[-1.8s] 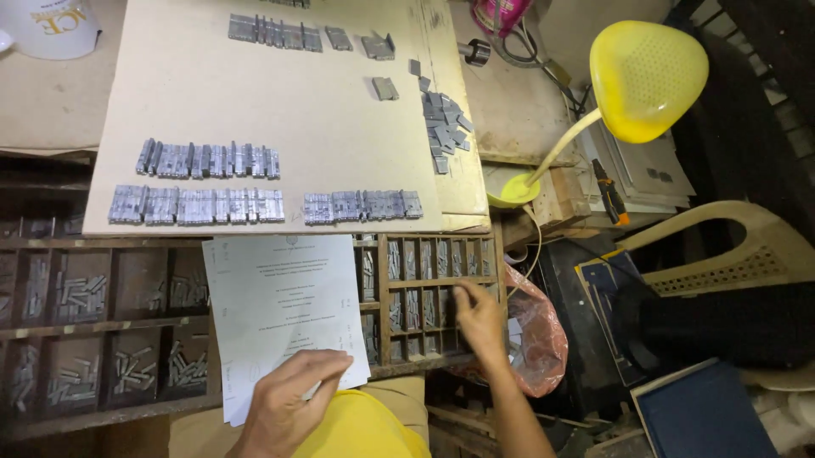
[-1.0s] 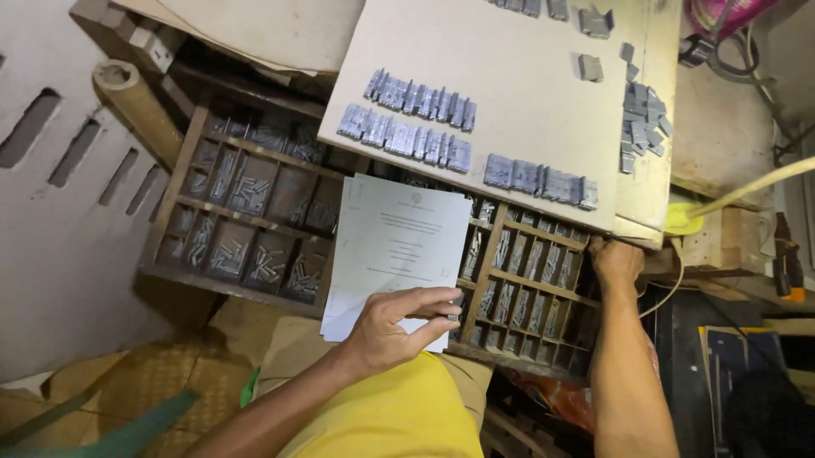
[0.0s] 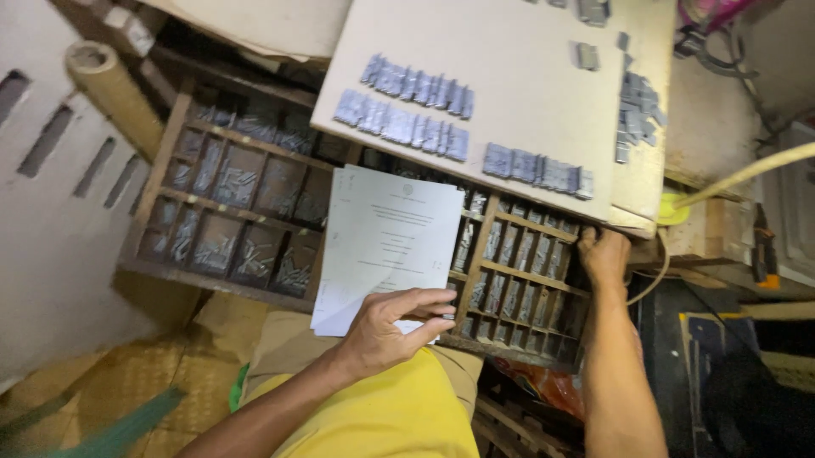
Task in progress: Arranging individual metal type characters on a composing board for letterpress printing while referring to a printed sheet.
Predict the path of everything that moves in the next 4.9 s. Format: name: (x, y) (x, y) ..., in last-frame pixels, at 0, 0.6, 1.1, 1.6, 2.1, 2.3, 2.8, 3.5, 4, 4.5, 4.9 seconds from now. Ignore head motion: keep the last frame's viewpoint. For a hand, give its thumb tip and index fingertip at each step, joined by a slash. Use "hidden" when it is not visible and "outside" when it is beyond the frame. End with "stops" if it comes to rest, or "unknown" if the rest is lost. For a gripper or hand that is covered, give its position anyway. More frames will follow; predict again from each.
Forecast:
small stack of metal type: (447, 313) (470, 318) (489, 322) (507, 348) hidden hidden hidden hidden (450, 309) (471, 323) (455, 340)
single metal type piece: hidden hidden (534, 328) (505, 350) hidden hidden hidden hidden hidden hidden hidden
left hand: (448, 323)/(454, 295) (442, 329)/(451, 316) (484, 334)/(500, 311) (485, 354)/(511, 338) (468, 355)/(487, 336) (446, 343)/(473, 330) (443, 346)/(460, 334) (443, 339)/(456, 328) (456, 325)/(461, 289) (472, 335)/(481, 302) (456, 349)/(472, 323)
right hand: (590, 230)/(593, 232) (565, 262)/(558, 263) (538, 337)/(542, 322) (512, 352)/(503, 348) (484, 352)/(481, 338) (511, 291)/(506, 285) (516, 259)/(519, 229) (526, 248)/(526, 244) (499, 323)/(505, 308) (493, 334)/(499, 318) (466, 347)/(470, 316)

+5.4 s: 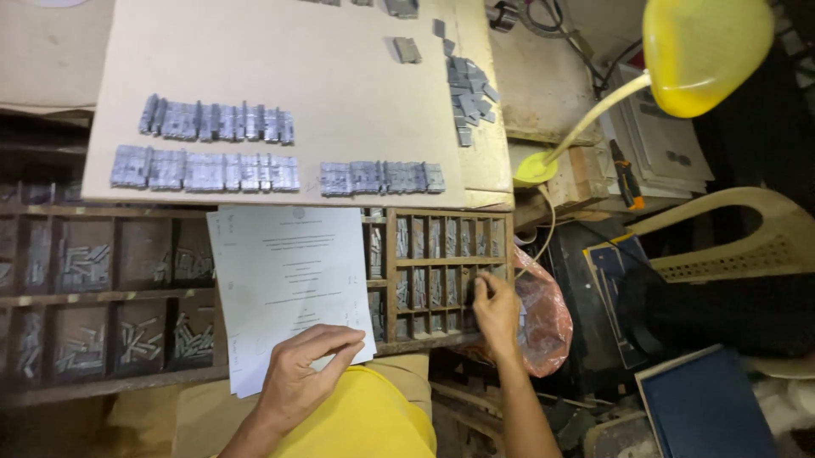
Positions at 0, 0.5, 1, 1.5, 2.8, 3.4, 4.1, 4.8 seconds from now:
small stack of metal type: (374, 355) (369, 358) (342, 335) (347, 334) hidden hidden (365, 344) (372, 353)
left hand: (358, 351)/(364, 335) (373, 355)/(377, 336) (351, 344)/(342, 317) (351, 344)/(347, 314) (360, 353)/(368, 339) (380, 374)/(398, 341) (374, 356)/(369, 318) (380, 362)/(374, 330)
right hand: (479, 282)/(476, 273) (416, 214)/(413, 219) (417, 209)/(421, 208) (409, 207)/(416, 207) (428, 343)/(423, 336) (402, 351)/(391, 354) (503, 246)/(502, 240) (435, 331)/(430, 319)

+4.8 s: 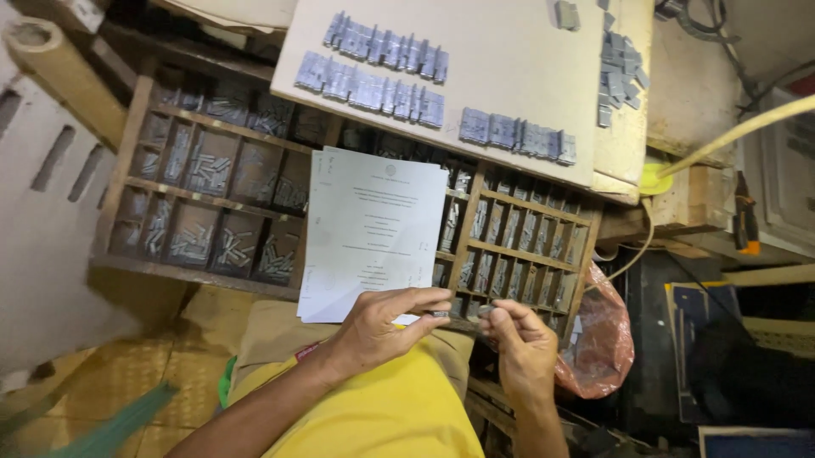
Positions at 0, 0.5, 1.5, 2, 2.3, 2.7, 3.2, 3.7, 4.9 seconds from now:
small stack of metal type: (439, 313) (451, 321) (455, 324) (489, 276) (514, 240) (570, 159) hidden hidden (490, 85)
right hand: (496, 314)/(493, 302) (499, 328)/(494, 318) (477, 330)/(466, 320) unknown

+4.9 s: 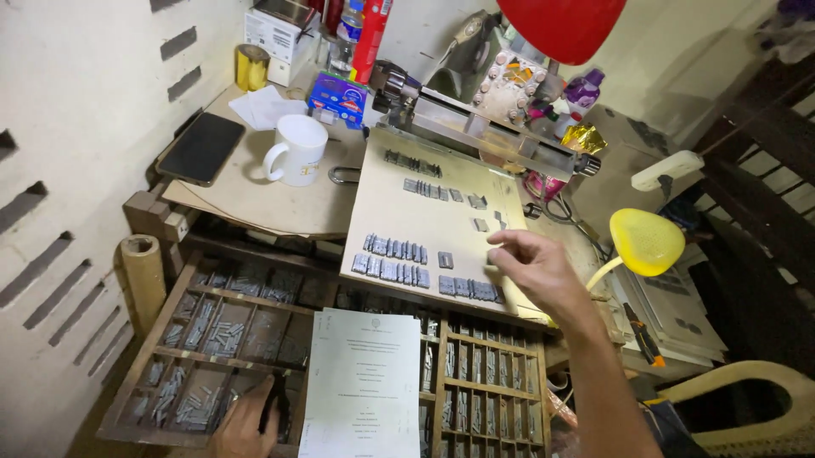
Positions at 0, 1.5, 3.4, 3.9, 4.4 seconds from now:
left hand: (275, 403)/(273, 379) (271, 406)/(272, 382) (240, 146)/(197, 94) (211, 376)/(219, 341) (218, 406)/(221, 373)
right hand: (491, 256)/(484, 254) (468, 251)/(470, 251) unknown

